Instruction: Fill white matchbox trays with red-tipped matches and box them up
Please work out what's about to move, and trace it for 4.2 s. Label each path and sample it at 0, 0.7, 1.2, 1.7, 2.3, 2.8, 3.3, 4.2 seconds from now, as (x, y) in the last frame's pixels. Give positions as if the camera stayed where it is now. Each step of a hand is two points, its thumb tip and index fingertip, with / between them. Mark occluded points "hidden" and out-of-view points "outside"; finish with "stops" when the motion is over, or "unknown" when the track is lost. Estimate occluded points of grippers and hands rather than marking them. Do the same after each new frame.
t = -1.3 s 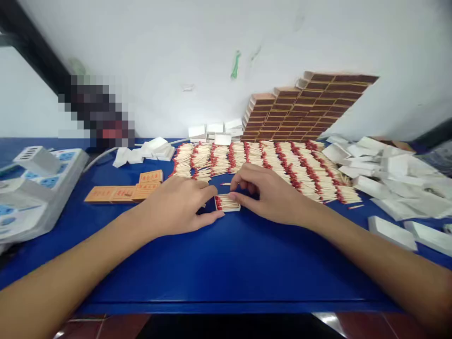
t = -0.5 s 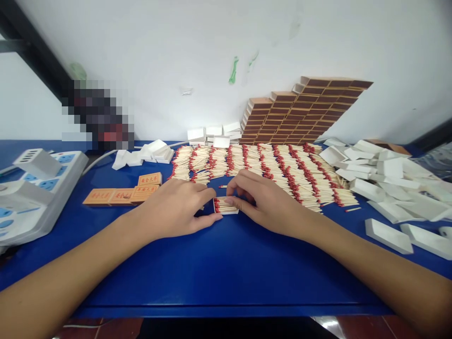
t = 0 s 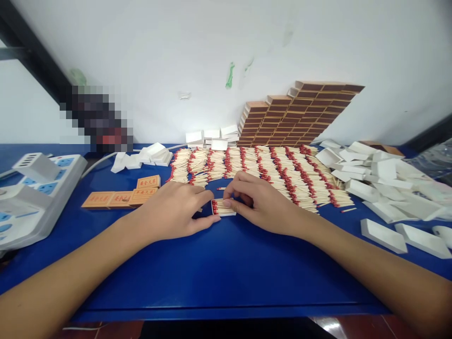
orange matchbox sleeve: (280, 98) (275, 103) (278, 101) (248, 169) (246, 201) (244, 198) stops
left hand: (215, 216)/(208, 205) (216, 217)/(210, 206) (216, 217)/(211, 205) (214, 212)/(206, 203) (215, 211)/(206, 202) (216, 211)/(205, 202) (215, 212)/(206, 202) (219, 209)/(227, 194)
right hand: (227, 201)/(227, 204) (268, 112)/(266, 103) (273, 101)/(271, 104) (255, 171)/(249, 171) (248, 213)/(248, 203) (244, 209)/(242, 196) (245, 210)/(242, 195) (247, 207)/(242, 192)

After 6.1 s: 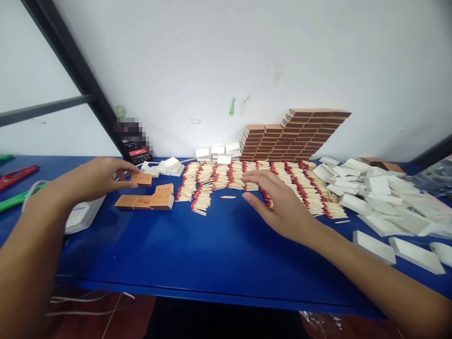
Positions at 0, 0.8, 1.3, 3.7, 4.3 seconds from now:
orange matchbox sleeve: (141, 179) (148, 189) stops
left hand: (143, 176)/(141, 173) (163, 183)/(158, 184) unknown

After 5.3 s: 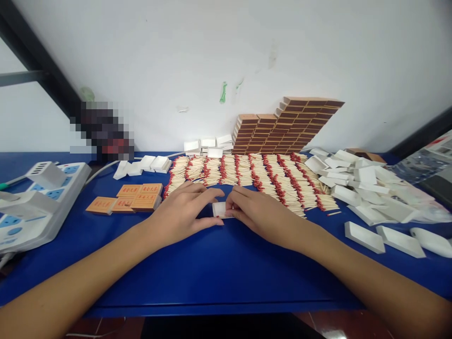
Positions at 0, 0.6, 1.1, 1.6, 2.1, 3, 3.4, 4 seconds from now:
red-tipped match: hidden hidden (247, 184) (234, 190) (221, 214) hidden hidden hidden
right hand: (229, 211)/(231, 213) (249, 181)/(251, 186) (251, 183)/(252, 188) (241, 189)/(242, 193) (228, 207)/(230, 211) (247, 183)/(249, 186) (246, 187)/(248, 190) (248, 196)/(252, 200)

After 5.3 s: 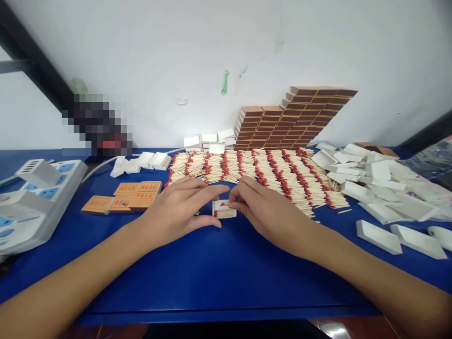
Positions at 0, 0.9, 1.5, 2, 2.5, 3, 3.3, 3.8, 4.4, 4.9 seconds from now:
red-tipped match: hidden hidden (229, 192) (223, 209) hidden hidden hidden hidden hidden hidden
red-tipped match: hidden hidden hidden hidden (243, 192) (234, 193) (225, 211) hidden hidden hidden
left hand: (223, 224)/(226, 191) (219, 219)/(207, 202) (218, 220)/(213, 197) (221, 221)/(222, 189) (221, 221)/(224, 187) (221, 221)/(224, 185) (221, 222)/(226, 187) (221, 223)/(228, 190) (219, 220)/(225, 185) (220, 222)/(227, 189)
right hand: (233, 201)/(233, 206) (243, 186)/(236, 185) (237, 194)/(238, 198) (231, 204)/(229, 208) (245, 192)/(246, 188) (238, 194)/(242, 198) (228, 204)/(231, 208) (237, 183)/(240, 188) (235, 199)/(239, 204) (232, 205)/(233, 210)

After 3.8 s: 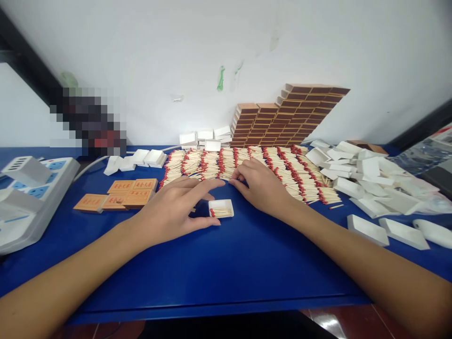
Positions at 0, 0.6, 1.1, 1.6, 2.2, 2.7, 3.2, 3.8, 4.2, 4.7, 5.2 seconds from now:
red-tipped match: hidden hidden hidden hidden hidden (235, 191) (240, 186) (238, 184) (219, 210) hidden hidden
right hand: (232, 180)/(235, 184) (231, 195)/(234, 200) (227, 201)/(228, 206) (234, 188)/(235, 192) (247, 178)/(250, 184) (238, 188)/(241, 193) (242, 185)/(245, 187) (241, 183)/(245, 188) (226, 200)/(229, 202) (247, 176)/(247, 180) (247, 176)/(249, 182)

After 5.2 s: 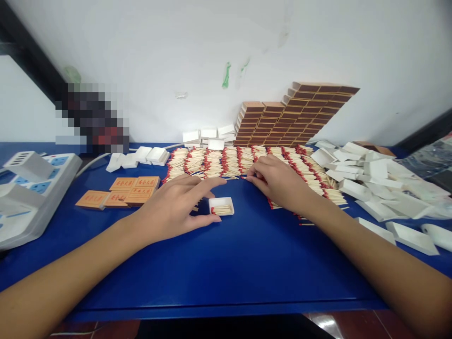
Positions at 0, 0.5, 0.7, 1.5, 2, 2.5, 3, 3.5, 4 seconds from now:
right hand: (251, 175)/(252, 181) (225, 203)/(227, 210) (232, 190)/(229, 192) (233, 180)/(227, 178) (232, 182)/(235, 185) (239, 180)/(241, 186) (252, 174)/(254, 179) (251, 174)/(250, 178) (245, 180)/(247, 186)

